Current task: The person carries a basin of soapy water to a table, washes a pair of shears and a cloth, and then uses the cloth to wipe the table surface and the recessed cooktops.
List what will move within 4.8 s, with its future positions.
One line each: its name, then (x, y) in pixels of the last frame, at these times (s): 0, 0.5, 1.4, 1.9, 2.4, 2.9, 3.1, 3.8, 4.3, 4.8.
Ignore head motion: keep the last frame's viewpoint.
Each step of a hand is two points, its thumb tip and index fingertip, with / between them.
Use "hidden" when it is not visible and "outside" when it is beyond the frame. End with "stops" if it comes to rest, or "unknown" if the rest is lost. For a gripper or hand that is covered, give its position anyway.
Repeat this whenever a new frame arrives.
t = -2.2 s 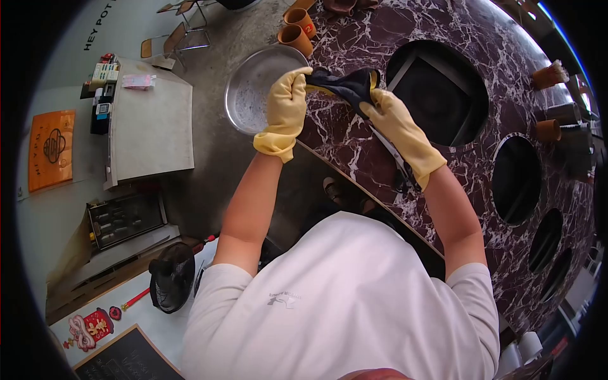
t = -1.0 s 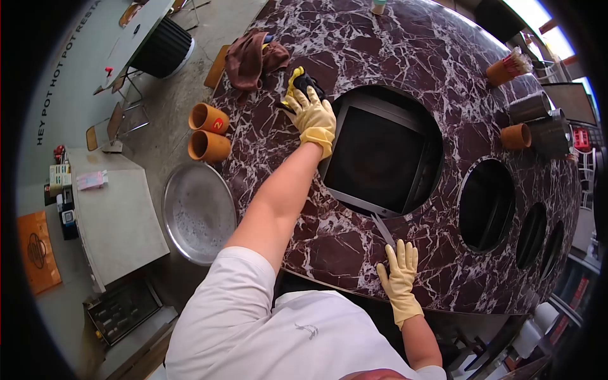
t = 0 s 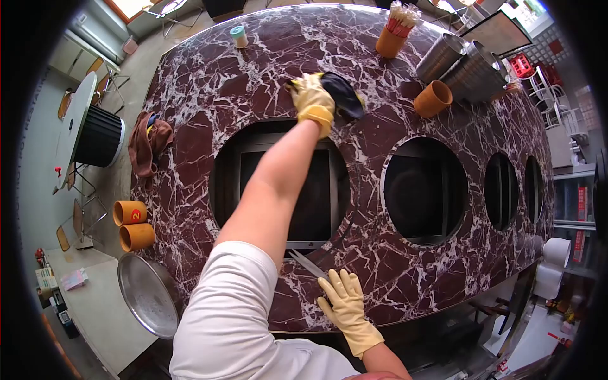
black and yellow cloth: (334, 93) (393, 102) (372, 255) (326, 297) (334, 268) (351, 186) (320, 103) (321, 117) (175, 138) (209, 295)
black-handled kitchen shears: (313, 268) (313, 268) (331, 307) (203, 269) (179, 266) (186, 275) stops
left hand: (320, 90)/(314, 77) (389, 111)/(393, 99) (378, 275)/(384, 255) (212, 298)/(204, 284) (212, 297)/(199, 282) (235, 296)/(222, 280) (234, 295)/(221, 280) (237, 295)/(223, 280) (229, 293)/(219, 280) (218, 306)/(211, 299)
right hand: (323, 299)/(323, 280) (327, 297)/(326, 278) (323, 314)/(329, 299) (224, 295)/(217, 279) (344, 264)/(349, 254) (344, 170)/(367, 154) (309, 104)/(326, 89) (323, 93)/(320, 81) (187, 140)/(178, 130) (234, 295)/(214, 288)

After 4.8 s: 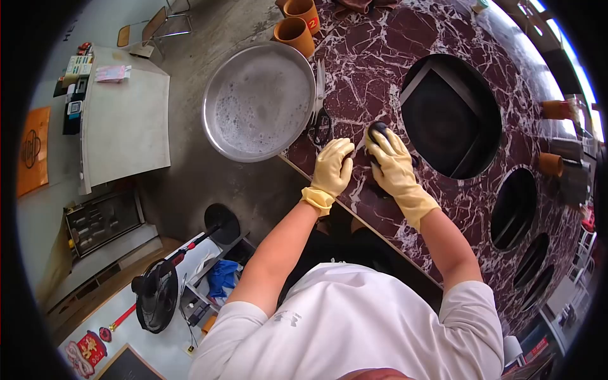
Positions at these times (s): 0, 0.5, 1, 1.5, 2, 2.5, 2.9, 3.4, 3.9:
black and yellow cloth: (379, 141) (368, 184) (437, 223) (461, 223) (423, 134) (497, 60) (496, 179) (449, 304) (461, 239)
left hand: (348, 159)/(352, 147) (264, 219)/(265, 210) (230, 234)/(230, 230) (257, 216)/(258, 210) (314, 205)/(316, 194) (376, 139)/(374, 119) (377, 144)/(376, 123) (373, 145)/(374, 125) (446, 237)/(457, 214)
right hand: (377, 160)/(369, 139) (355, 192)/(363, 174) (421, 214)/(435, 206) (464, 211)/(475, 200) (395, 151)/(401, 130) (482, 59)/(485, 55) (496, 172)/(507, 173) (458, 304)/(465, 302) (451, 261)/(463, 248)

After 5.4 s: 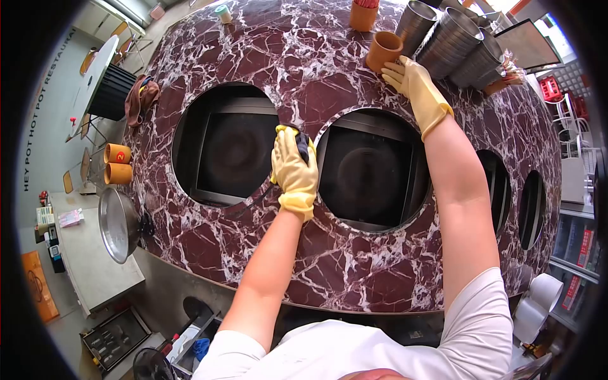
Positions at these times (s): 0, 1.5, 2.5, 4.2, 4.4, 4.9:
black and yellow cloth: (296, 144) (321, 253) (428, 255) (462, 262) (460, 246) (512, 145)
left hand: (310, 146)/(289, 128) (338, 261)/(334, 244) (421, 261)/(430, 250) (459, 274)/(455, 254) (465, 241)/(457, 221) (514, 158)/(515, 143)
right hand: (404, 56)/(397, 58) (459, 320)/(458, 312) (450, 325)/(451, 317) (443, 365)/(440, 359) (457, 346)/(450, 344) (434, 374)/(430, 375)

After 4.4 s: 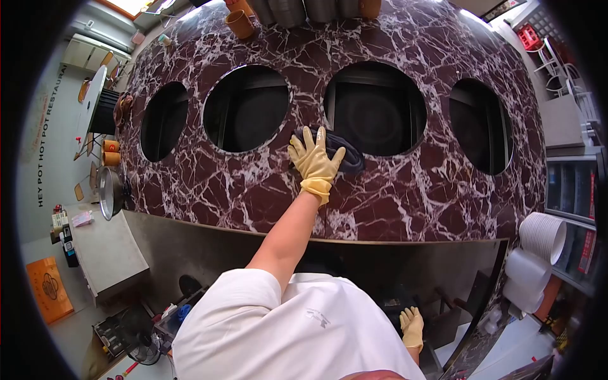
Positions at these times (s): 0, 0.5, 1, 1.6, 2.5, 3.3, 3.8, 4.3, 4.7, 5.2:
black and yellow cloth: (337, 154) (408, 50) (420, 160) (325, 189) (450, 203) (485, 70) (501, 171) (458, 191) (468, 191) (494, 194)
left hand: (341, 148)/(318, 127) (417, 62)/(414, 48) (434, 174)/(438, 152) (338, 200)/(322, 182) (439, 172)/(439, 157) (416, 152)/(407, 139) (418, 156)/(410, 143) stops
right hand: (418, 309)/(412, 308) (399, 348)/(394, 347) (461, 290)/(456, 289) (453, 312)/(449, 311) (434, 201)/(450, 181) (489, 77)/(491, 71) (502, 169)/(509, 162) (463, 195)/(466, 190) (468, 177)/(479, 165) (500, 193)/(502, 183)

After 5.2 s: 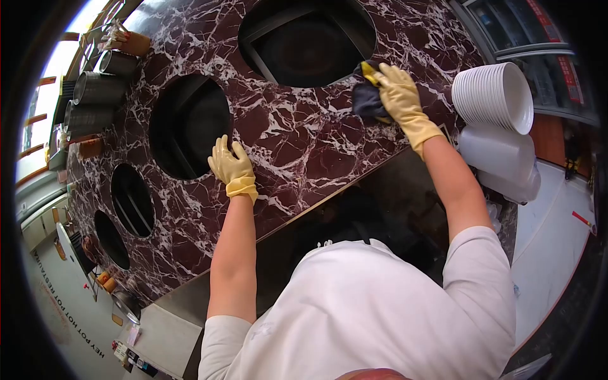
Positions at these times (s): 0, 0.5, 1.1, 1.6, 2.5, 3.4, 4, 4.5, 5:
black and yellow cloth: (371, 93) (290, 163) (395, 15) (213, 3) (361, 125) (151, 309) (129, 307) (132, 302) (119, 319)
left hand: (234, 141)/(225, 137) (237, 144)/(226, 138) (236, 141)/(226, 134) (236, 139)/(226, 132) (217, 178)/(202, 169) (259, 340)/(262, 338) (217, 347)/(219, 345) (134, 334)/(131, 332) (120, 316)/(117, 314)
right hand: (379, 85)/(374, 72) (310, 169)/(304, 158) (388, 14)/(400, 9) (218, 7)/(216, 3) (363, 115)/(361, 99) (153, 309)/(149, 312) (125, 309)/(123, 309) (130, 303)/(129, 300) (112, 320)/(111, 318)

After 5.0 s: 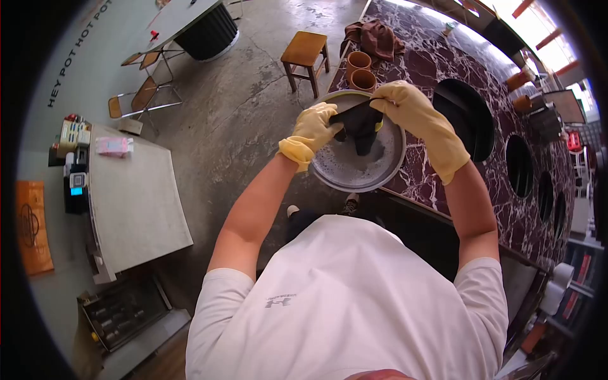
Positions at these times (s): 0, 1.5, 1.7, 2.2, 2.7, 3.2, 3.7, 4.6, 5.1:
black and yellow cloth: (359, 123) (367, 80) (363, 111) (347, 136) (363, 110) (369, 135) (347, 129) (361, 123) (351, 130)
left hand: (339, 123)/(337, 111) (337, 34)/(341, 31) (344, 82)/(346, 73) (341, 143)/(338, 140) (373, 130)/(374, 102) (367, 131)/(367, 127) (342, 117)/(349, 113) (368, 119)/(364, 112) (357, 122)/(352, 120)
right hand: (374, 105)/(374, 101) (419, 59)/(424, 50) (390, 94)/(393, 87) (349, 147)/(350, 139) (373, 82)/(363, 70) (392, 140)/(380, 141) (361, 121)/(355, 115) (367, 134)/(374, 123) (363, 123)/(364, 117)

